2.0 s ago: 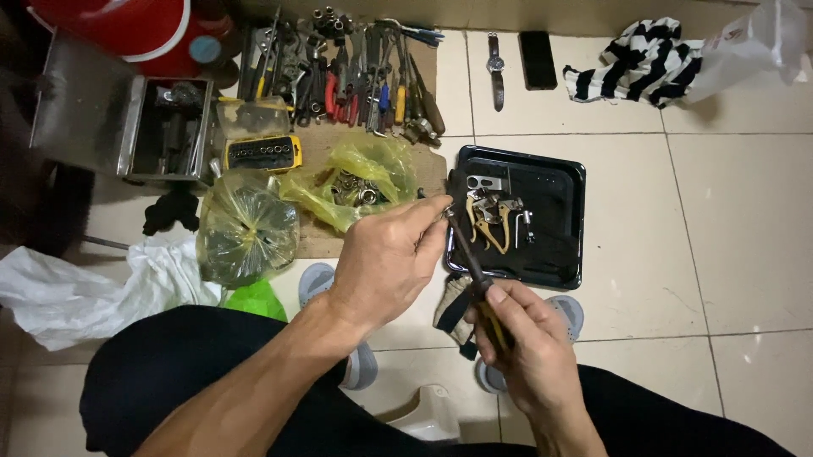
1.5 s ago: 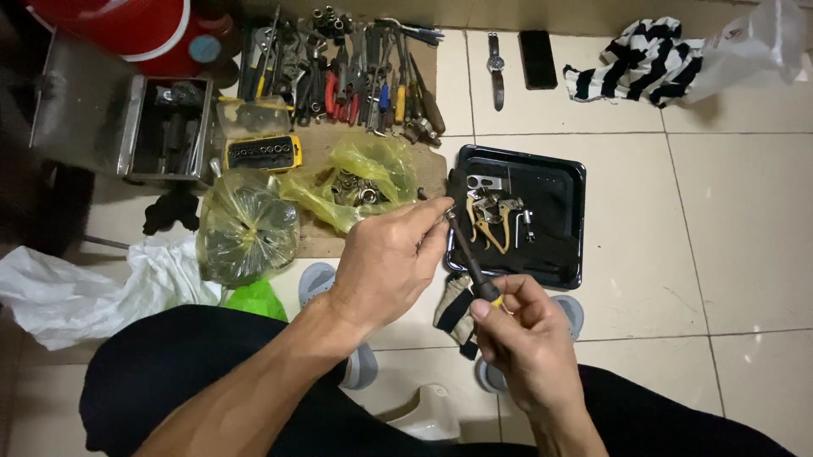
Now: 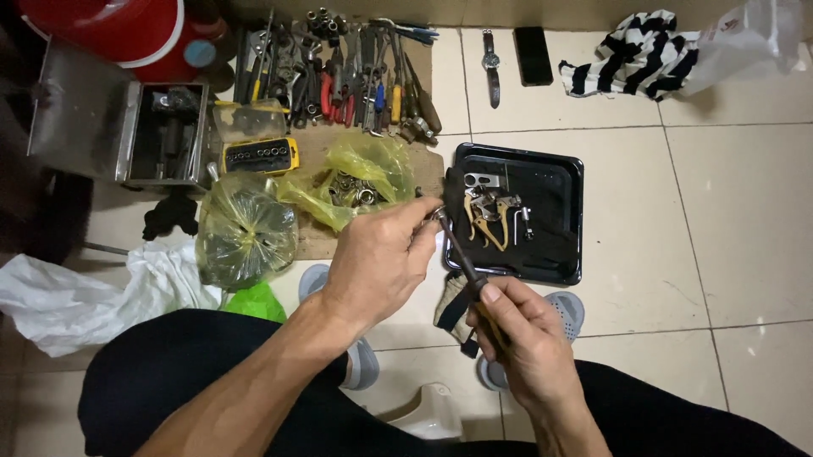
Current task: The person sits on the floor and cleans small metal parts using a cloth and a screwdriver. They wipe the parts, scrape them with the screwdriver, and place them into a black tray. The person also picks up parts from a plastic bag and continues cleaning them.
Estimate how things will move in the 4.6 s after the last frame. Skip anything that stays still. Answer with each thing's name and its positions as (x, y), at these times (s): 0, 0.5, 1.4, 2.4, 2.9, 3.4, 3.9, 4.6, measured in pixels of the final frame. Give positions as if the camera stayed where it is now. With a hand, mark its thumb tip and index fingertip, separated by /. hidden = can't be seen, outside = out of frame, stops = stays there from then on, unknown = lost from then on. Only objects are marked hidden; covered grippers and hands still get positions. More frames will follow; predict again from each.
yellow and black screwdriver: (476, 282) (505, 285) (492, 280) (687, 266) (565, 217) (566, 199) (516, 285) (520, 295)
curved silver metal clamp: (434, 215) (438, 238) (450, 266) (639, 272) (532, 224) (536, 203) stops
open yellow plastic bag of metal parts: (352, 184) (352, 184) (352, 184) (352, 184) (352, 184) (352, 184) (352, 184) (368, 196)
left hand: (429, 227)/(438, 203) (438, 240)/(443, 222) (457, 257)/(453, 252) (414, 214)/(424, 212) (468, 263)/(469, 273) (462, 274)/(465, 282) (399, 229)/(399, 237) (433, 196)/(424, 166)
right hand: (489, 288)/(471, 298) (486, 297)/(489, 278) (462, 291)/(476, 278) (665, 282)/(664, 272) (546, 224)/(552, 217) (550, 203)/(555, 199) (507, 300)/(508, 292) (511, 314)/(518, 301)

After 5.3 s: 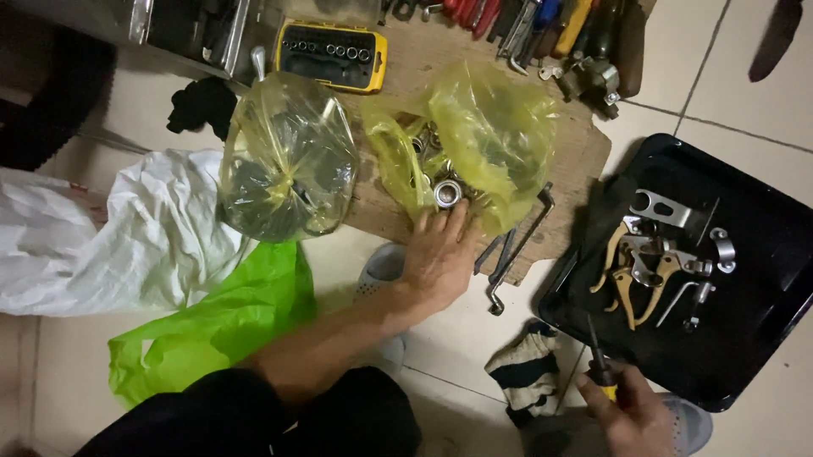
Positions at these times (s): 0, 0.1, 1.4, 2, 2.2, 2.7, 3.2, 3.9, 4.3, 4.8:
yellow and black screwdriver: (601, 373) (600, 374) (594, 374) (635, 327) (586, 236) (630, 71) (691, 125) (677, 155) (672, 170) (674, 172)
open yellow plastic bag of metal parts: (462, 150) (462, 149) (445, 152) (448, 155) (451, 152) (465, 130) (491, 140) (491, 139) (488, 147) (484, 150)
left hand: (469, 247)/(473, 206) (459, 217)/(465, 189) (410, 221)/(402, 226) (519, 204)/(511, 166) (525, 210)/(527, 182) (478, 140)/(489, 127) (475, 144)/(460, 150) (499, 161)/(488, 135) (490, 198)/(487, 195) (498, 141)/(496, 143)
right hand: (582, 387)/(589, 380) (580, 387)/(587, 380) (576, 392)/(585, 383) (594, 340)/(607, 339) (544, 250)/(578, 222) (584, 95)/(593, 87) (635, 154)/(646, 134) (629, 170)/(636, 151) (627, 185)/(633, 165) (629, 185)/(634, 167)

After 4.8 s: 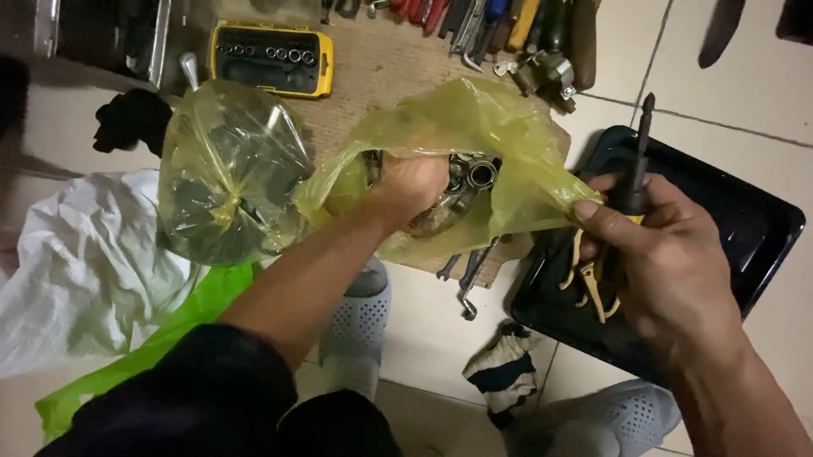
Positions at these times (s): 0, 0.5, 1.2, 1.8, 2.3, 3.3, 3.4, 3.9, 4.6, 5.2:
yellow and black screwdriver: (631, 197) (628, 197) (628, 206) (606, 217) (623, 259) hidden hidden hidden outside outside
left hand: (458, 154)/(456, 156) (466, 146)/(462, 150) (462, 159)/(456, 164) (442, 170)/(436, 179) (466, 252)/(476, 238) unknown
right hand: (588, 210)/(593, 190) (584, 208)/(591, 190) (586, 214)/(590, 197) (572, 225)/(575, 211) (576, 259)/(589, 249) unknown

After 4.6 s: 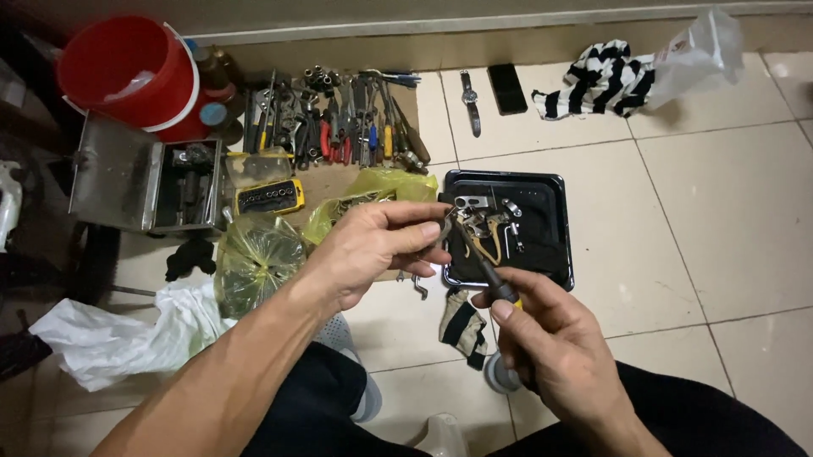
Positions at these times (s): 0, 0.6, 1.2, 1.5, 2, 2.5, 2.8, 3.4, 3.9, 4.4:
yellow and black screwdriver: (500, 288) (506, 290) (505, 299) (514, 291) (508, 301) (512, 302) stops
curved silver metal clamp: (447, 225) (449, 223) (448, 225) (452, 230) (469, 247) (482, 261) (486, 265) (491, 270) (496, 271) (498, 276)
left hand: (434, 233)/(447, 212) (435, 229)/(449, 215) (433, 233)/(450, 218) (439, 239)/(454, 222) (453, 259)/(472, 240) (466, 271)/(484, 253) (468, 273)/(488, 255) (472, 275)/(491, 260) (475, 276)/(491, 256) (482, 282)/(497, 261)
right hand: (504, 308)/(491, 275) (509, 308)/(493, 276) (524, 301)/(485, 285) (502, 313)/(510, 273) (492, 312)/(502, 302) (499, 310)/(508, 315) (514, 293)/(491, 300) (508, 295)/(493, 296) (500, 300)/(505, 302) (511, 291)/(498, 296)

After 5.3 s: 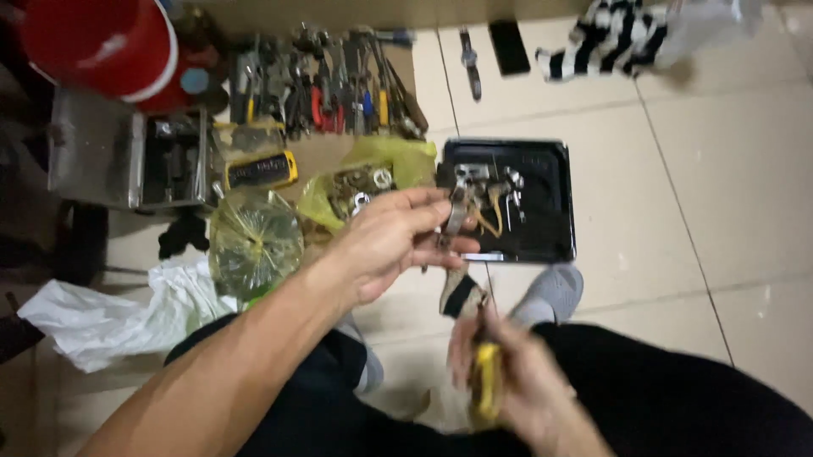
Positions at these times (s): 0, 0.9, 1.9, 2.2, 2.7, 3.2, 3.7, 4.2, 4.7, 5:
yellow and black screwdriver: (484, 349) (487, 294) (490, 291) (491, 292) (495, 288) (495, 280) (501, 280) (517, 285) (531, 270) (528, 263)
curved silver metal clamp: (455, 213) (436, 196) (442, 218) (441, 218) (452, 218) (457, 224) (460, 221) (458, 222) (465, 224) (460, 218)
left hand: (444, 204)/(459, 198) (423, 203)/(436, 167) (439, 230)/(455, 208) (440, 227)/(452, 210) (441, 236)/(462, 201) (443, 242)/(466, 211) (452, 239)/(468, 208) (447, 239)/(462, 211) (455, 244)/(468, 210) (451, 239)/(459, 202)
right hand: (497, 298)/(469, 315) (485, 306)/(470, 285) (488, 304)/(474, 281) (491, 302)/(473, 277) (504, 290)/(475, 273) (498, 287)/(484, 283) (502, 291)/(498, 265) (538, 287)/(528, 276) (579, 274)/(554, 267) (565, 288)/(559, 262)

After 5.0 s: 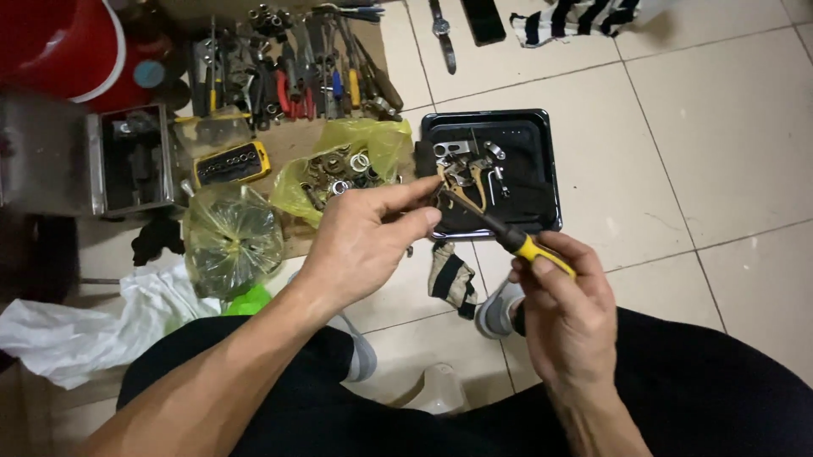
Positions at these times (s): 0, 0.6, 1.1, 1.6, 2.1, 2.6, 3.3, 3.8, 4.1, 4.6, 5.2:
yellow and black screwdriver: (511, 239) (497, 242) (491, 252) (490, 254) (485, 256) (485, 257) (502, 243) (501, 246) (499, 248) (504, 238) (494, 242)
curved silver metal clamp: (436, 198) (429, 199) (429, 201) (434, 205) (432, 205) (434, 204) (426, 203) stops
left hand: (428, 221)/(434, 181) (422, 221)/(428, 183) (424, 223)/(429, 187) (424, 226)/(433, 190) (423, 226)/(432, 190) (420, 224)/(431, 188) (417, 224)/(426, 195) (416, 224)/(427, 194) (415, 224)/(425, 199) (412, 225)/(423, 197) (413, 223)/(422, 191)
right hand: (548, 262)/(543, 236) (535, 265)/(531, 235) (531, 266)/(518, 241) (526, 261)/(510, 249) (539, 259)/(505, 252) (514, 269)/(505, 254) (535, 272)/(541, 237) (546, 262)/(543, 233) (546, 259)/(540, 232) (539, 268)/(547, 223) (532, 256)/(514, 239)

